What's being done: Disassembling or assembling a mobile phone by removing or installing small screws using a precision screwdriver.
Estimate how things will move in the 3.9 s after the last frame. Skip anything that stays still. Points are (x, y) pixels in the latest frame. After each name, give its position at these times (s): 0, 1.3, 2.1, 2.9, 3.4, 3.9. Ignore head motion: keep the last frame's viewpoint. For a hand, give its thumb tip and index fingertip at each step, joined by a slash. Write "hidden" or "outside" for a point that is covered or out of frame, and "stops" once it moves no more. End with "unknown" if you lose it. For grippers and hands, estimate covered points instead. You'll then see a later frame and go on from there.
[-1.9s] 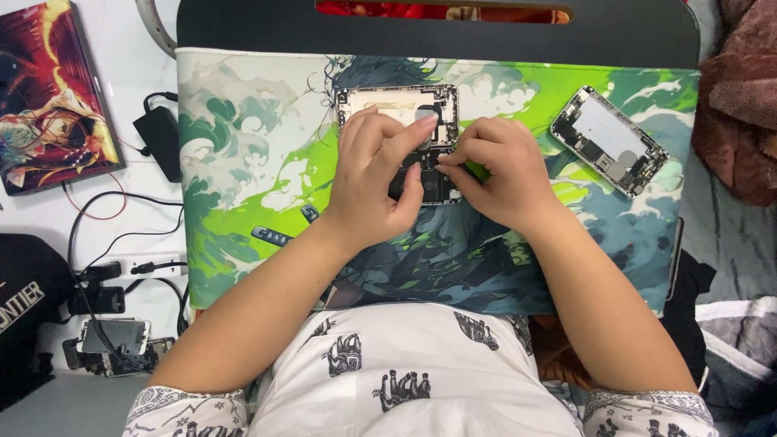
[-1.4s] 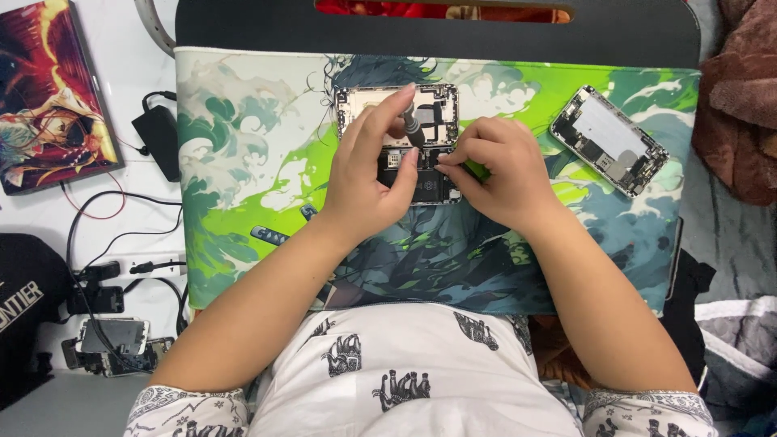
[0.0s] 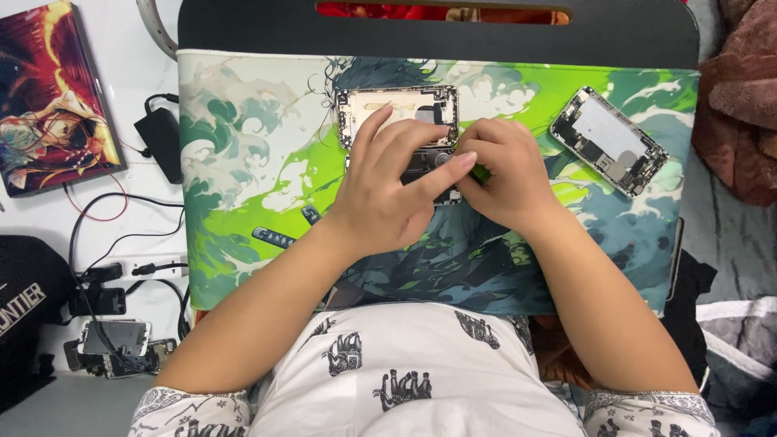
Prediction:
gray precision screwdriver: (439, 159) (405, 125) (411, 134) (404, 127) (405, 125) (412, 135)
left hand: (424, 177)/(470, 157) (411, 142)/(400, 91) (412, 148)/(406, 98) (412, 145)/(399, 92) (406, 145)/(399, 92) (399, 154)/(409, 105)

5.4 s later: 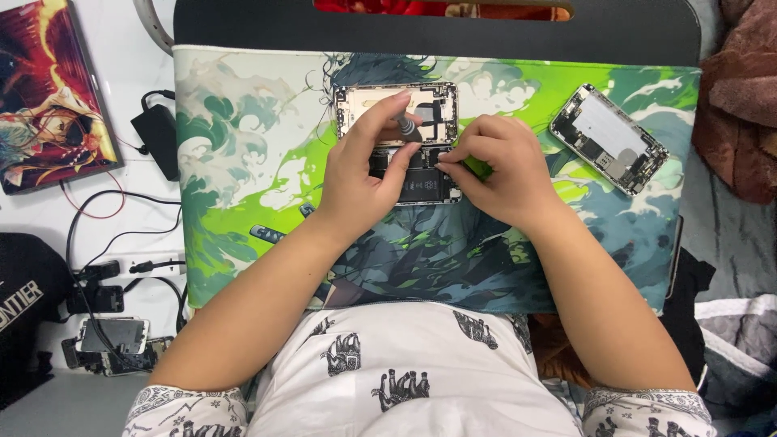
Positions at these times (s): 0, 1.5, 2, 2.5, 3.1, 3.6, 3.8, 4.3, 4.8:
gray precision screwdriver: (408, 127) (423, 171) (424, 143) (412, 126) (409, 123) stops
left hand: (412, 146)/(405, 95) (402, 189)/(441, 174) (408, 162)/(431, 113) (416, 145)/(410, 92) (415, 144)/(405, 92) stops

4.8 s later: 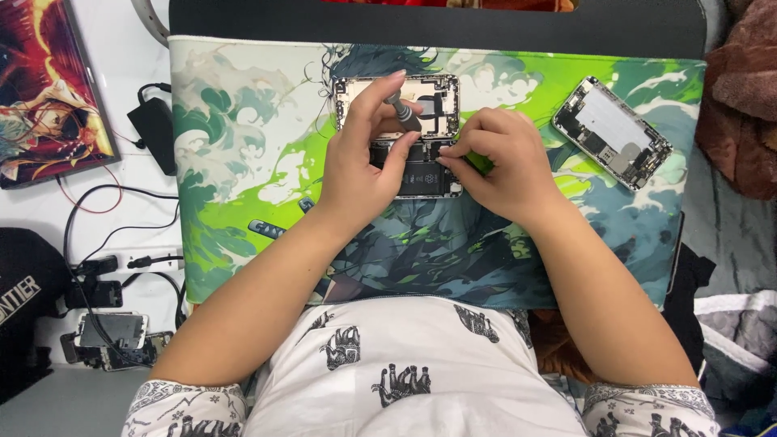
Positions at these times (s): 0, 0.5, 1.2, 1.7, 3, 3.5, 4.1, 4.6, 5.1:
gray precision screwdriver: (406, 115) (405, 115) (416, 126) (416, 130) (446, 132) (456, 136) (460, 151) (466, 153) (453, 136)
left hand: (413, 136)/(401, 82) (413, 136)/(401, 82) (426, 149)/(404, 88) (429, 151)/(404, 94) (450, 146)/(453, 96) (458, 151)/(464, 103) (435, 174)/(480, 151) (460, 167)/(490, 135) (452, 152)/(457, 104)
right hand: (439, 152)/(457, 158) (438, 153)/(457, 159) (442, 149)/(448, 155) (444, 150)/(443, 151) (473, 137)/(474, 136) (470, 142)/(474, 143) (471, 144)/(478, 147) (473, 142)/(483, 149) (470, 144)/(471, 143)

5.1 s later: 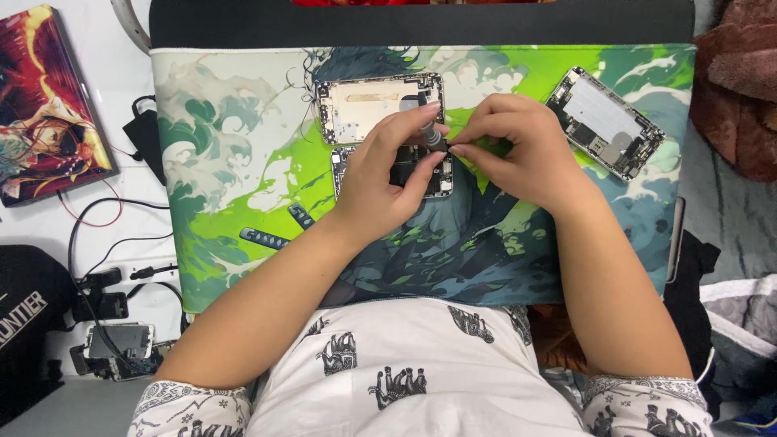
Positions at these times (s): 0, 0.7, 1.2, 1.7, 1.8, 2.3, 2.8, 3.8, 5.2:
gray precision screwdriver: (433, 136) (445, 150) (451, 169) (444, 146) (437, 137) (437, 133) (430, 126) (441, 142) (451, 162)
left hand: (434, 152)/(434, 104) (445, 161)/(463, 130) (442, 182)/(487, 174) (426, 167)/(453, 127) (422, 163)/(447, 111) (435, 150)/(442, 101) (432, 146)/(427, 88) (436, 161)/(457, 115) (446, 165)/(490, 156)
right hand: (455, 142)/(455, 141) (457, 141)/(459, 142) (461, 143)/(466, 149) (457, 139)/(466, 145) (455, 139)/(460, 143) (454, 139)/(457, 141) (454, 139)/(456, 141) (452, 143)/(459, 145) (452, 144)/(471, 154)

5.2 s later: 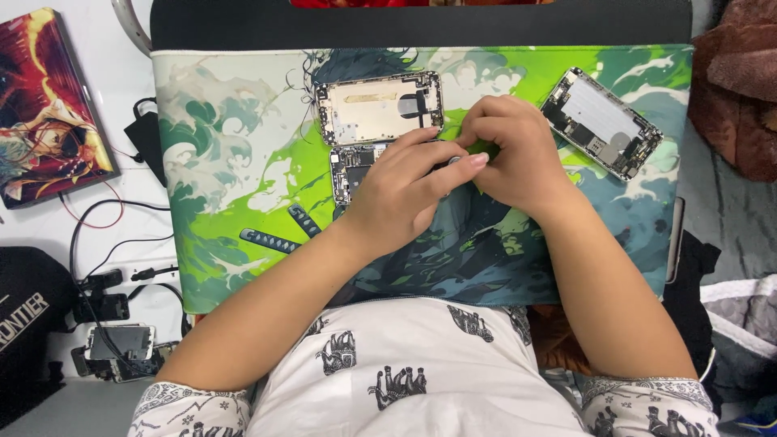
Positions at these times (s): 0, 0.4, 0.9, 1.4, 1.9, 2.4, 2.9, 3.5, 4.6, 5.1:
gray precision screwdriver: (449, 163) (448, 160) (447, 157) (445, 154) (442, 150) (443, 155) (420, 132) (432, 135) stops
left hand: (445, 166)/(488, 157) (441, 162)/(480, 149) (452, 160)/(477, 143) (450, 157)/(464, 125) (450, 158)/(458, 122) (451, 158)/(462, 124) (427, 149)/(408, 100) (436, 154)/(430, 106) stops
right hand: (451, 145)/(469, 154) (453, 143)/(469, 155) (457, 143)/(466, 154) (453, 144)/(464, 153) (453, 146)/(460, 151) (453, 146)/(460, 150) (456, 139)/(452, 139) (451, 147)/(451, 146) stops

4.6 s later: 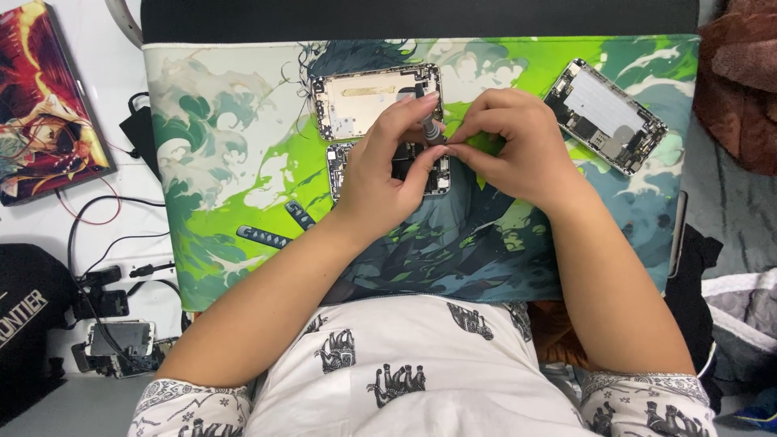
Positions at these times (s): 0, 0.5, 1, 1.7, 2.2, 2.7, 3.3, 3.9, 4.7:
gray precision screwdriver: (431, 129) (432, 129) (431, 129) (430, 128) (430, 128) (417, 122) (412, 120) (410, 131) (432, 146)
left hand: (436, 148)/(431, 100) (435, 146)/(431, 98) (433, 146)/(430, 98) (435, 145)/(432, 96) (437, 145)/(431, 95) (429, 141)/(406, 85) (426, 140)/(395, 84) (423, 149)/(390, 98) (439, 162)/(435, 116)

